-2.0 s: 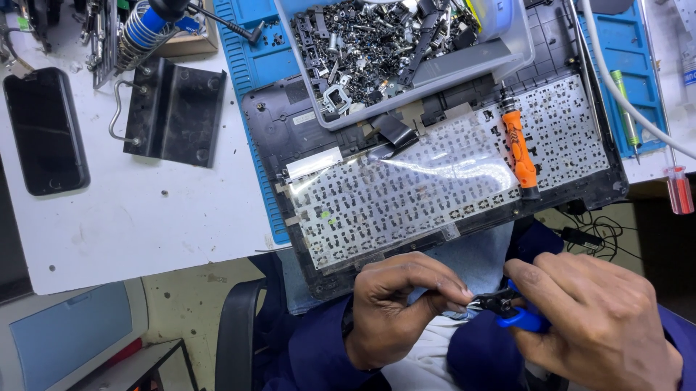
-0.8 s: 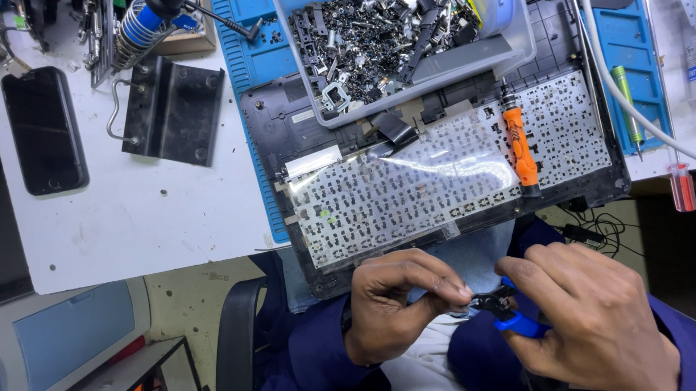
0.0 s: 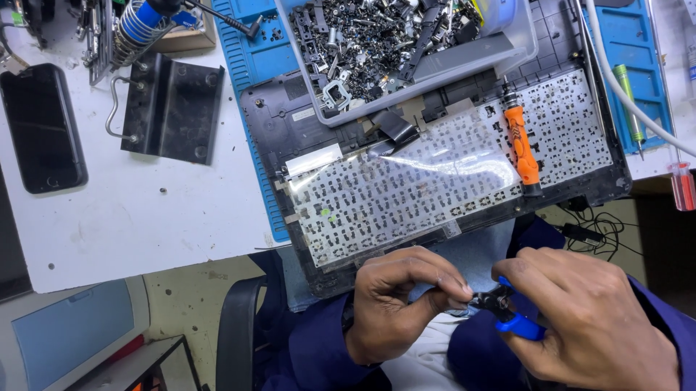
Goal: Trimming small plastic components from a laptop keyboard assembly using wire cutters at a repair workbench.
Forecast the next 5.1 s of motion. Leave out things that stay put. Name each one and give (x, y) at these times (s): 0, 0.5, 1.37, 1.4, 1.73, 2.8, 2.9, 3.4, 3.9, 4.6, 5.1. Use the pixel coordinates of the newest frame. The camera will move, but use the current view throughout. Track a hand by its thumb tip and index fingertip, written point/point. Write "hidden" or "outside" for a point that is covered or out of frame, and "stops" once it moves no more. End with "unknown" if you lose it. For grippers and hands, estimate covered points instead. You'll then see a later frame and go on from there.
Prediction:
blue-handled wire cutters: (507, 307) (507, 310) (497, 296) (497, 296) (497, 294) (499, 290) (500, 290) (592, 274) (584, 262) (580, 260) (574, 271)
small black plastic piece with metal insert: (474, 299) (469, 303) (468, 285) (468, 285) (467, 280) (463, 275) (462, 273) (520, 267) (528, 273) (521, 275) (510, 275)
left hand: (463, 293)/(461, 295) (471, 306)/(466, 285) (462, 293)/(466, 275) (462, 292)/(465, 276) (458, 282)/(459, 279) (460, 282)/(466, 272) (460, 280)/(466, 273) (471, 293)/(506, 269) (507, 283)/(527, 252) (508, 294)/(509, 286) (498, 289)/(509, 279)
right hand: (511, 327)/(498, 275) (497, 327)/(491, 290) (503, 312)/(504, 283) (504, 312)/(505, 284) (503, 308)/(508, 284) (502, 305)/(512, 285) (503, 302)/(511, 285) (520, 279)/(534, 269) (512, 286)/(543, 266) (515, 287)/(537, 268) (511, 279)/(527, 272)

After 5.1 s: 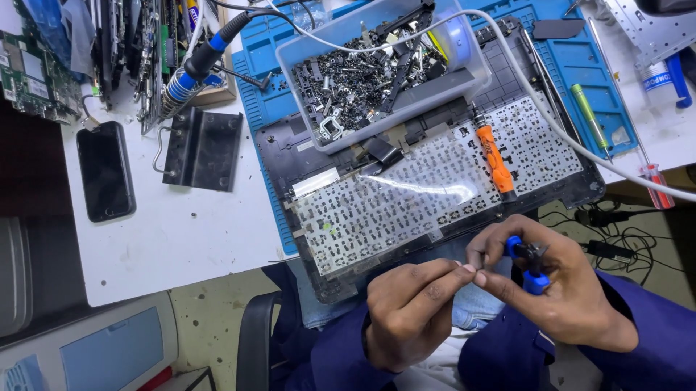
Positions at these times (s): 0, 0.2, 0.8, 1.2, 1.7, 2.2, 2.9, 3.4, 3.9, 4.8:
blue-handled wire cutters: (529, 263) (514, 272) (546, 262) (602, 253) (595, 258) (576, 256) (548, 275) (553, 282) (572, 296) (565, 286)
small black plastic piece with metal insert: (473, 269) (469, 269) (487, 267) (528, 257) (520, 263) (507, 264) (490, 283) (483, 289) (475, 283) hidden
left hand: (461, 280)/(470, 271) (453, 277)/(464, 273) (467, 319)/(463, 307) (452, 281)/(458, 287) (453, 263)/(462, 264) (490, 292)/(497, 266) (482, 289)/(486, 280) (473, 288)/(470, 285) (470, 286)/(467, 280) (456, 281)/(463, 289)
right hand: (477, 274)/(491, 267) (472, 274)/(482, 267) (493, 272)/(510, 261) (533, 257)/(559, 242) (527, 262)/(548, 250) (514, 263)/(532, 253) (498, 285)/(509, 275) (498, 291)/(509, 281) (508, 296)/(520, 291) (512, 298)/(510, 280)

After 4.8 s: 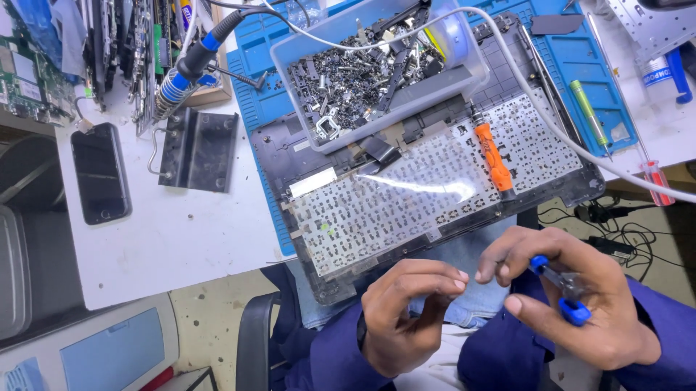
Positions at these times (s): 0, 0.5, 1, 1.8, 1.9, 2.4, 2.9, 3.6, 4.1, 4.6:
blue-handled wire cutters: (561, 287) (554, 241) (664, 77) (597, 35) (602, 35) (599, 58) stops
clear plastic tub of screws and small parts: (380, 72) (380, 72) (380, 72) (380, 72) (380, 72) (380, 72) (380, 62) (378, 199) (374, 191) (374, 191)
right hand: (509, 298)/(506, 280) (513, 256)/(541, 212) (620, 90)/(685, 48) (557, 54)/(602, 19) (555, 53)/(599, 14) (476, 200)/(464, 140) (421, 107)/(402, 105) (405, 256)/(422, 258) (408, 232)/(369, 215) (376, 197)/(331, 195)

